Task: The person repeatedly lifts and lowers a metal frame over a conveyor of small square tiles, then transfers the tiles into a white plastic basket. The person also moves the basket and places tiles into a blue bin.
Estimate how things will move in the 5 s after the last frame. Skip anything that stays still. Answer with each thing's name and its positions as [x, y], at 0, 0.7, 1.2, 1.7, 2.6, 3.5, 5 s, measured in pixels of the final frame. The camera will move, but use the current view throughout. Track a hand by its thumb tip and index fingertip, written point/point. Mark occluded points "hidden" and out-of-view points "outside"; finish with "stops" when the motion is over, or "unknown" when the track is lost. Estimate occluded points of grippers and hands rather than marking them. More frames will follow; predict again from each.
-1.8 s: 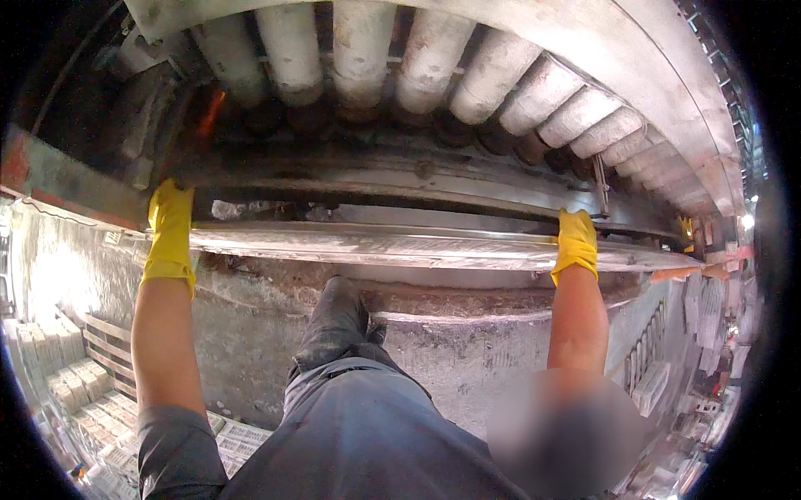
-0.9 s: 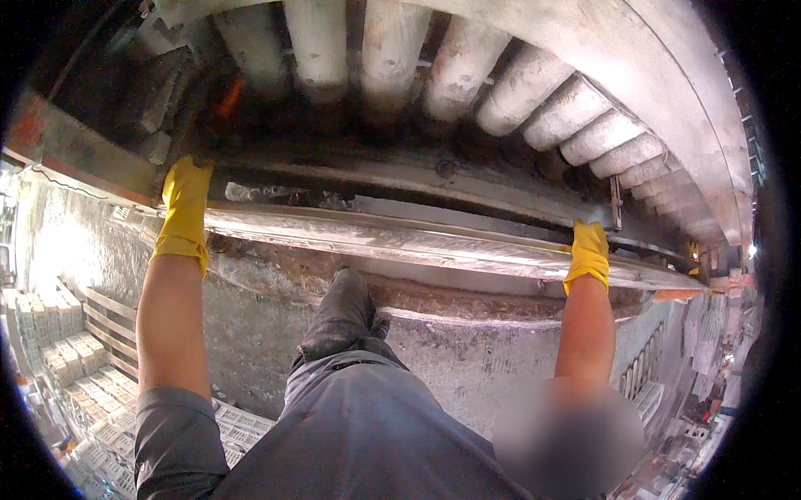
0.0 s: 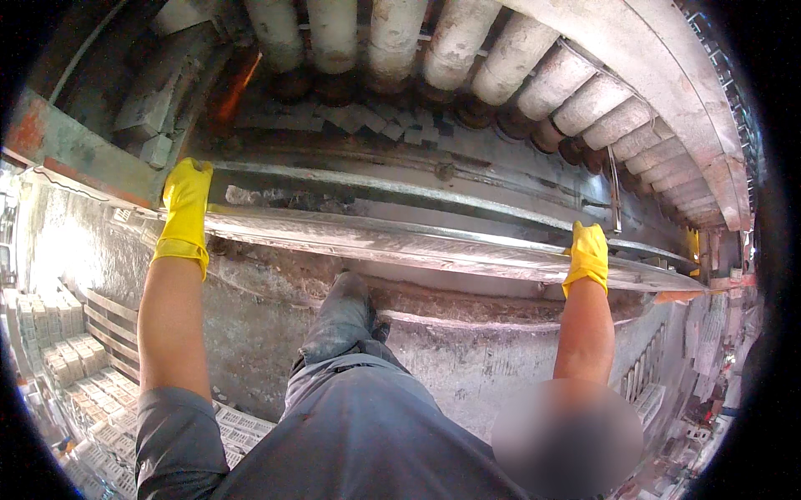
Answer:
bunch of small square tiles: hidden hidden hidden [336, 113] [377, 126] hidden hidden
left hand: [207, 162]/[194, 167] [206, 166]/[192, 167] [207, 168]/[194, 170] [315, 142]/[301, 126] [389, 142]/[371, 111] [239, 170]/[224, 160] [276, 141]/[285, 121]
right hand: [574, 231]/[576, 227] [575, 222]/[578, 231] [579, 221]/[581, 232] [577, 221]/[586, 229] [577, 230]/[588, 238] [577, 203]/[587, 212] [469, 149]/[478, 144]

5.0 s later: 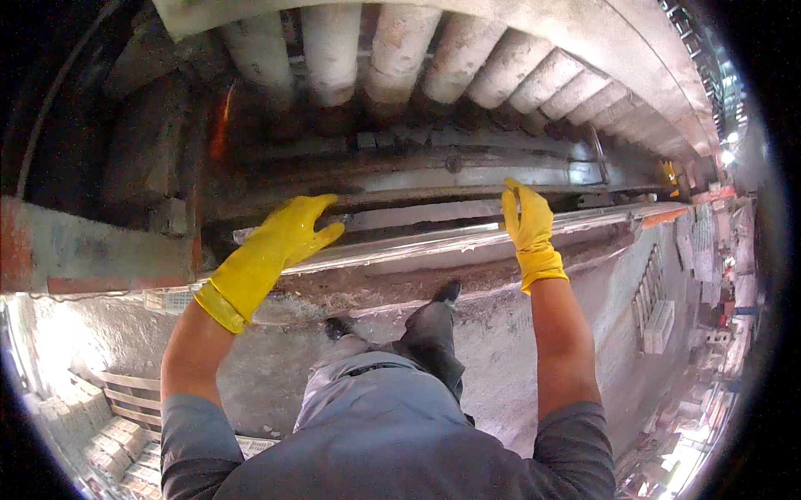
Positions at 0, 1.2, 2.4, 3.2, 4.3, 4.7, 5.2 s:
bunch of small square tiles: hidden [296, 138] [342, 116] [305, 141] hidden hidden hidden
left hand: [337, 227]/[330, 198] [282, 145]/[255, 132] [358, 108]/[330, 91] [341, 158]/[310, 150] [301, 461]/[299, 454] [168, 405]/[169, 403] [83, 293]/[74, 288]
right hand: [507, 194]/[511, 183] [537, 206]/[537, 209] [538, 213]/[539, 213] [541, 208]/[541, 213] [295, 226]/[302, 214] [269, 234]/[289, 216] [283, 302]/[314, 304]

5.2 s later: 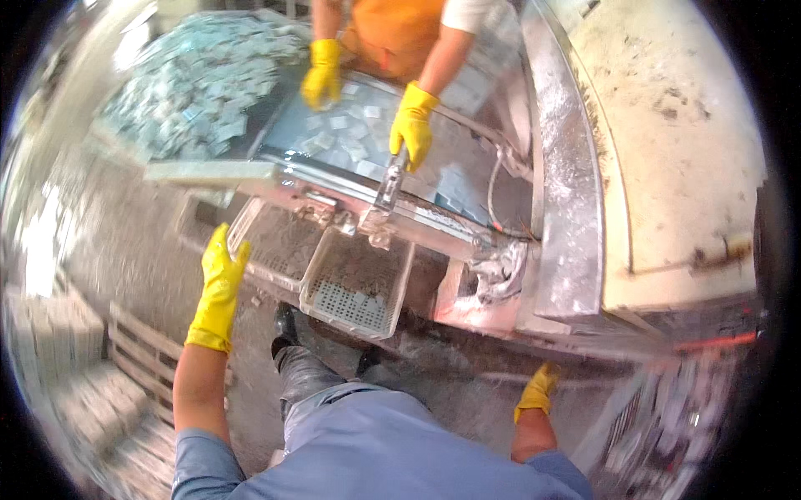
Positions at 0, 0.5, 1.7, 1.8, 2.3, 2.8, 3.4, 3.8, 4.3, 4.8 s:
bunch of small square tiles: [344, 135] [344, 135] [344, 135] [344, 135] [344, 135] [344, 135] [390, 170] [424, 184] [417, 189] [404, 172]
left hand: [243, 246]/[222, 226] [255, 148]/[233, 138] [245, 148]/[226, 135] [244, 147]/[224, 135] [249, 146]/[228, 135] [276, 147]/[264, 121] [405, 170]/[407, 139] [431, 197]/[443, 172] [372, 137]/[378, 111] [419, 163]/[417, 135]
right hand: [544, 358]/[551, 362] [475, 224]/[491, 215] [429, 157]/[445, 140] [432, 149]/[449, 134] [477, 190]/[491, 179] [465, 194]/[489, 198] stops

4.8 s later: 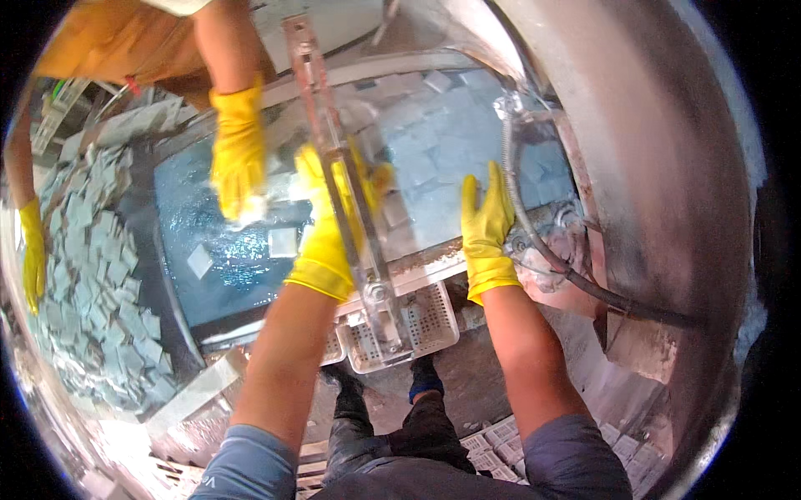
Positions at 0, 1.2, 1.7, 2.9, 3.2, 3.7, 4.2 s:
bunch of small square tiles: [369, 206] [338, 224] [381, 230] [381, 230] [381, 230] hidden hidden
left hand: [378, 172]/[347, 137] [349, 240]/[333, 201] [306, 174]/[275, 139] [360, 408]/[333, 399] [358, 460]/[332, 453] [397, 427]/[385, 408] [588, 387]/[597, 367]
right hand: [469, 181]/[495, 165] [466, 177]/[493, 162] [467, 177]/[493, 162] [419, 275]/[434, 239] [520, 370]/[526, 352] [528, 437]/[533, 434] [570, 411]/[570, 406]

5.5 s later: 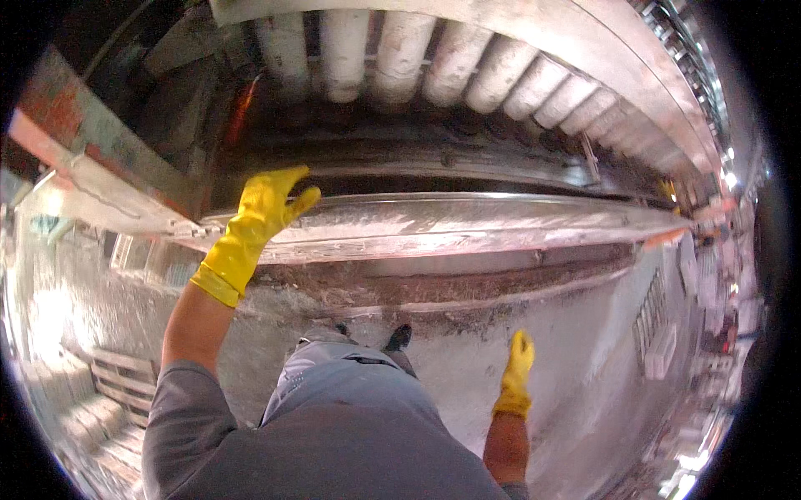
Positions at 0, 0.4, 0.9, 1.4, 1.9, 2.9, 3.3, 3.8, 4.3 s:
left hand: [313, 194]/[299, 169] [276, 159]/[255, 158] [251, 168]/[234, 174] [255, 161]/[244, 173] [252, 170]/[234, 174] [252, 176]/[234, 179] [252, 176]/[233, 181] [249, 178]/[229, 178] [244, 175]/[227, 181]
right hand: [510, 338]/[513, 336] [551, 183]/[557, 175] [560, 173]/[566, 171] [556, 175]/[562, 172] [558, 178]/[564, 176] [549, 179]/[557, 181] [548, 180]/[556, 182] [548, 177]/[558, 180] [551, 178]/[561, 176]

